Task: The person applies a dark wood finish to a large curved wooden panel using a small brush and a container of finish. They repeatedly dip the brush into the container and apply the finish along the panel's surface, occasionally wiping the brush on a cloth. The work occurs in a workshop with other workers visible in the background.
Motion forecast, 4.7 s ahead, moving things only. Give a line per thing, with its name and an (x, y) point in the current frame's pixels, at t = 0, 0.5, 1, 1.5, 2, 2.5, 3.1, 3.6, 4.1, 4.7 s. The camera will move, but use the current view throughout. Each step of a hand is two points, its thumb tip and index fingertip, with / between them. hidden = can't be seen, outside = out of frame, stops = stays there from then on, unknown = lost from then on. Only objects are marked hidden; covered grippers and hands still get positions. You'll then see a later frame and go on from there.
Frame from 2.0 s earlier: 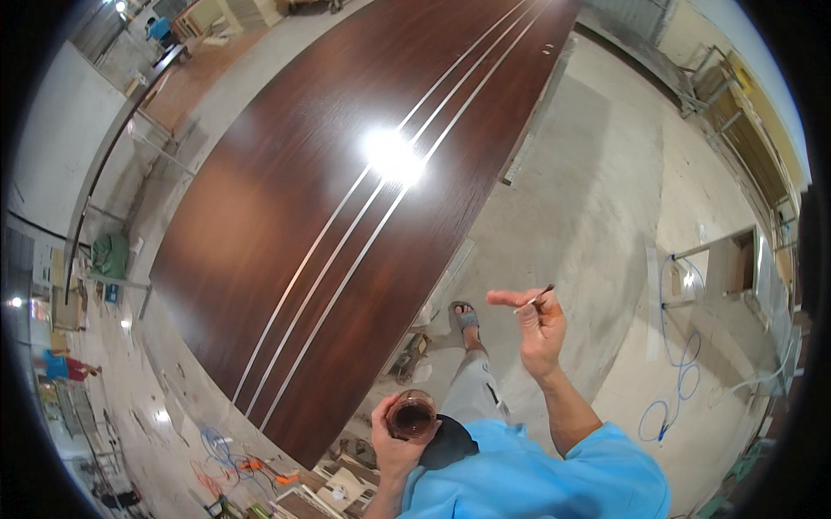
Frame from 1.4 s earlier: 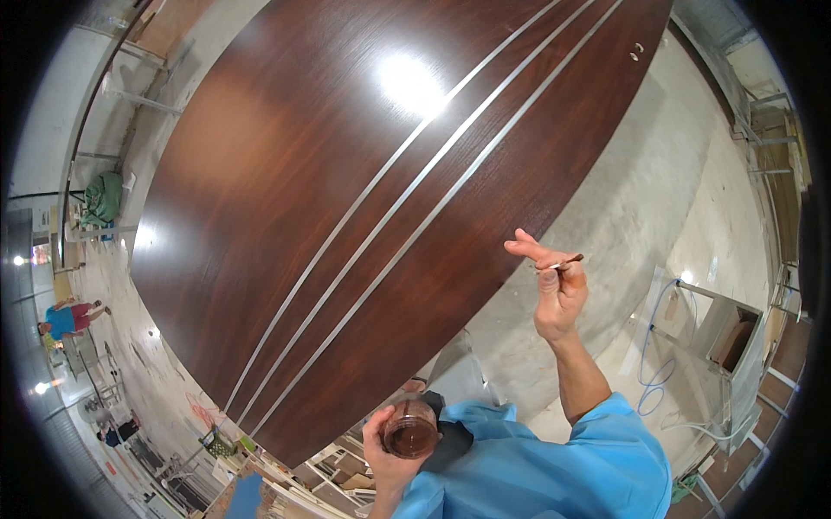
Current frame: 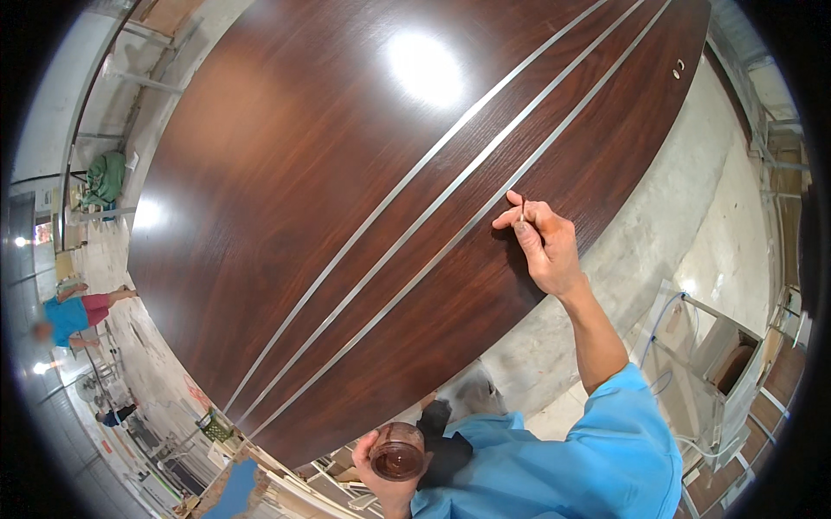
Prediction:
small jar of dark wood finish: (397, 453) (396, 442) (403, 439) (400, 434) (389, 445) (393, 442) (388, 446) (391, 444) (388, 445) (384, 469)
small thin brush: (522, 211) (498, 199) (496, 185) (496, 190) (483, 197) (521, 181) (506, 173) (495, 172) (531, 163) (511, 308)
black cloth: (444, 449) (443, 437) (444, 446) (436, 455) (435, 450) (439, 436) (438, 435) (438, 435) (438, 434) (417, 483)
left hand: (438, 457)/(371, 434) (438, 446)/(369, 421) (440, 445)/(378, 418) (432, 442)/(371, 415) (431, 453)/(360, 426) (434, 447)/(362, 422) (431, 453)/(362, 429) (430, 448)/(357, 423) (429, 449)/(358, 423) (419, 476)/(359, 454)
right hand: (514, 220)/(516, 226) (495, 213)/(495, 212) (501, 205)/(496, 212) (499, 197)/(495, 210) (487, 208)/(489, 217) (520, 185)/(513, 199) (502, 187)/(507, 201) (496, 189)/(501, 201) (530, 174)/(525, 191) (519, 298)/(515, 313)

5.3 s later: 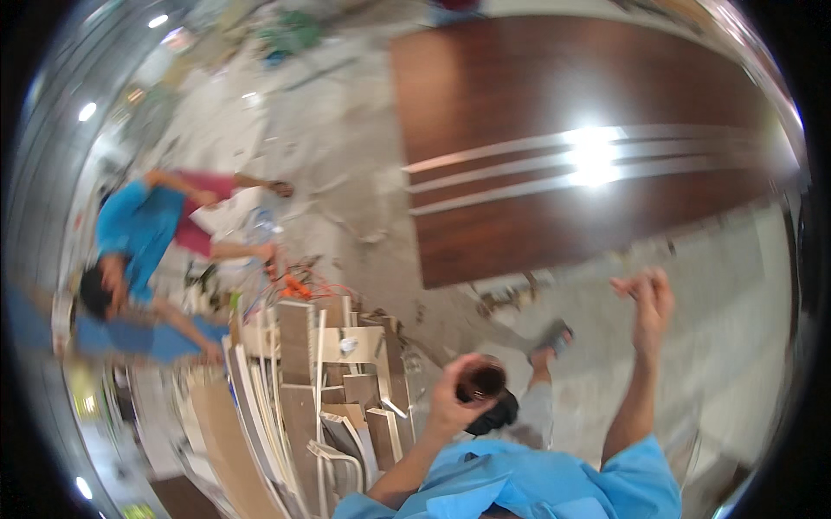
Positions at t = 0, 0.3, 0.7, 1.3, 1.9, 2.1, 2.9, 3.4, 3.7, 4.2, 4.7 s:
small jar of dark wood finish: (480, 381) (457, 395) (466, 396) (477, 394) (470, 392) (466, 391) (432, 383) (413, 387) stops
small thin brush: (645, 276) (575, 302) (568, 276) (565, 278) (580, 275) (531, 285) (461, 305) (426, 310) (421, 314) (487, 298) (454, 305)
black cloth: (496, 414) (476, 424) (489, 420) (499, 419) (492, 416) (488, 415) (458, 405) (439, 406) stops
left hand: (500, 398)/(477, 358) (478, 409)/(453, 373) (485, 409)/(460, 375) (496, 408)/(471, 375) (489, 405)/(465, 373) (485, 404)/(460, 372) (453, 394)/(425, 368) (434, 395)/(405, 372) (428, 395)/(399, 372) stops
right hand: (642, 282)/(635, 286) (572, 306)/(569, 305) (567, 289)/(569, 285) (570, 285)/(571, 283) (568, 284)/(569, 283) (538, 291)/(539, 291) (463, 308)/(466, 305) (427, 317)/(430, 316) (422, 317)/(421, 316) (475, 307)/(472, 307) (438, 313)/(441, 313)

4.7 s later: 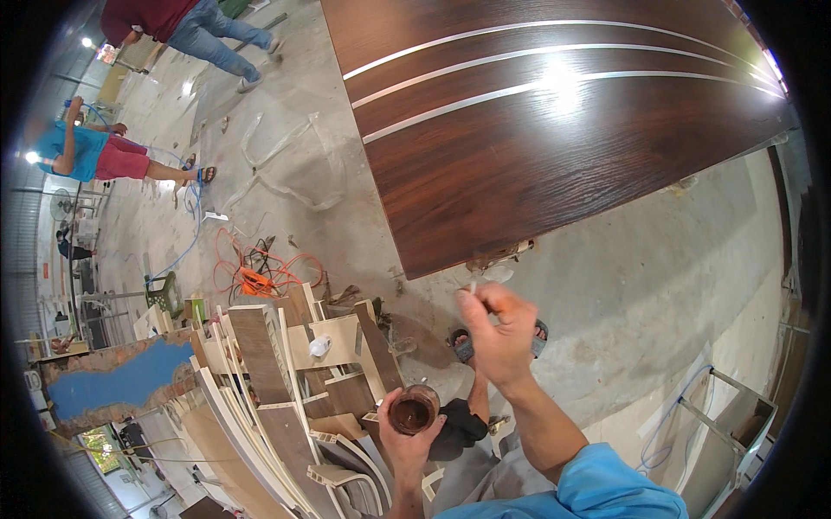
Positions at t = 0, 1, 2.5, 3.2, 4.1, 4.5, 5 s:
small jar of dark wood finish: (414, 411) (417, 410) (403, 404) (486, 388) (411, 427) (420, 418) (393, 404)
small thin brush: (473, 288) (494, 275) (480, 364) (737, 174) (700, 205) (675, 223) (463, 365)
black cloth: (457, 429) (463, 428) (458, 412) (733, 175) (379, 326) (649, 220) (431, 371)
left hand: (444, 417)/(397, 392) (445, 418)/(398, 388) (440, 404)/(376, 380) (523, 387)/(462, 364) (439, 425)/(395, 419) (454, 413)/(396, 406) (434, 394)/(358, 388)
right hand: (448, 306)/(453, 303) (502, 286)/(501, 290) (475, 369)/(470, 382) (731, 182)/(725, 180) (408, 378)/(409, 361) (650, 229)/(648, 228) (454, 386)/(449, 395)

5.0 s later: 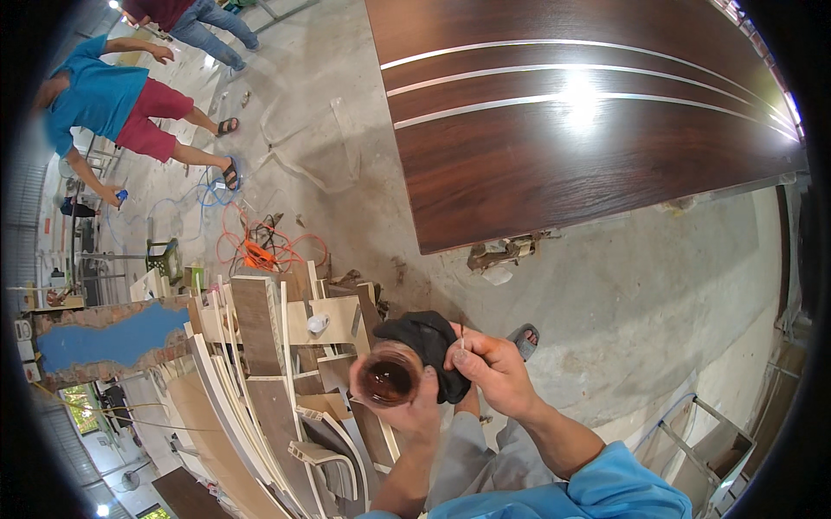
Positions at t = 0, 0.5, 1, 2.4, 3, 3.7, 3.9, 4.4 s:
small jar of dark wood finish: (391, 375) (356, 361) (356, 367) (358, 367) (359, 366) (368, 362) (374, 362) (375, 362)
small thin brush: (462, 341) (483, 296) (446, 281) (453, 277) (413, 293) (499, 266) (575, 246) (483, 273)
black cloth: (431, 345) (411, 355) (405, 367) (405, 371) (405, 370) (417, 371) stops
left hand: (430, 370)/(359, 356) (394, 353)/(329, 346) (388, 362)/(332, 357) (389, 363)/(338, 355) (391, 363)/(338, 354) (397, 363)/(345, 353) (403, 362)/(351, 351) (406, 363)/(353, 351)
right hand: (452, 360)/(447, 369) (472, 306)/(466, 313) (446, 292)/(449, 294) (455, 290)/(454, 290) (417, 301)/(421, 298) (509, 274)/(504, 277) (566, 263)/(556, 268) (468, 283)/(469, 280)

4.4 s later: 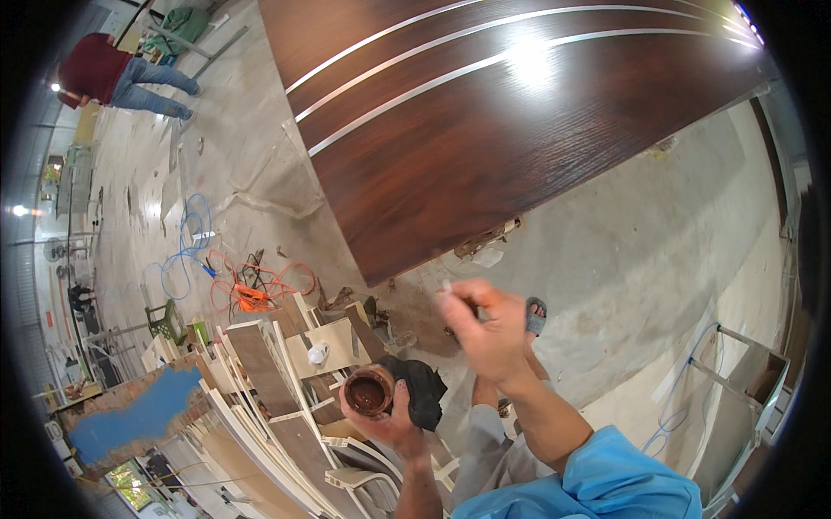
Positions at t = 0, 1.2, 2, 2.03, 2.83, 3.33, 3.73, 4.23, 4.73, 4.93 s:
small jar of dark wood finish: (369, 392) (419, 362) (504, 333) (509, 331) (557, 292) (546, 294) (505, 309) (423, 357) (361, 401) (351, 408)
small thin brush: (447, 285) (587, 211) (636, 184) (640, 181) (651, 173) (642, 184) (604, 206) (534, 246) (438, 286) (393, 309)
black cloth: (419, 389) (467, 375) (550, 350) (554, 348) (595, 316) (586, 318) (553, 330) (482, 372) (423, 406) (409, 413)
left hand: (400, 385)/(345, 385) (459, 363)/(393, 334) (544, 341)/(474, 304) (548, 338)/(479, 300) (591, 304)/(528, 256) (582, 305)/(514, 261) (550, 312)/(469, 279) (469, 357)/(393, 334) (402, 395)/(336, 381) (386, 404)/(329, 391)
right hand: (433, 301)/(434, 296) (580, 225)/(576, 224) (627, 198)/(622, 196) (637, 194)/(631, 193) (656, 184)/(651, 189) (645, 188)/(641, 193) (610, 212)/(611, 213) (541, 251)/(547, 254) (438, 299)/(445, 302) (404, 319)/(409, 316)

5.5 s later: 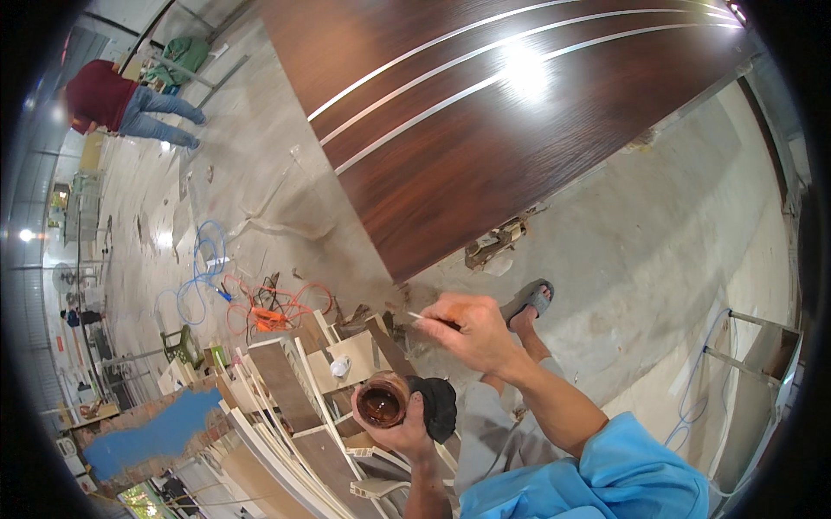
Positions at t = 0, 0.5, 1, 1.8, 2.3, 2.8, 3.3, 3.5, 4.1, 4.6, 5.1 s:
small jar of dark wood finish: (382, 401) (529, 295) (652, 243) (628, 235) (618, 243) (605, 250) (580, 266) (574, 268) (588, 258) (596, 258) (560, 279)
small thin brush: (421, 317) (594, 299) (686, 241) (657, 146) (644, 155) (640, 162) (624, 173) (653, 151) (672, 133) (650, 160) (638, 170)
black cloth: (436, 405) (554, 338) (660, 283) (654, 264) (645, 271) (633, 277) (612, 289) (608, 293) (620, 282) (627, 276) (596, 293)
left hand: (416, 394)/(358, 387) (549, 310)/(500, 270) (656, 259)/(633, 213) (645, 243)/(610, 214) (634, 249)/(598, 222) (624, 255)/(585, 231) (601, 267)/(558, 250) (597, 269)/(554, 254) (610, 261)/(568, 242) (617, 259)/(575, 240) (584, 277)/(535, 266)
right hand: (434, 312)/(435, 309) (615, 307)/(617, 298) (699, 256)/(705, 248) (665, 154)/(660, 153) (654, 162)/(650, 162) (646, 170)/(645, 170) (633, 179)/(632, 180) (655, 161)/(652, 166) (675, 142)/(671, 146) (652, 167)/(652, 166) (633, 179)/(633, 180)

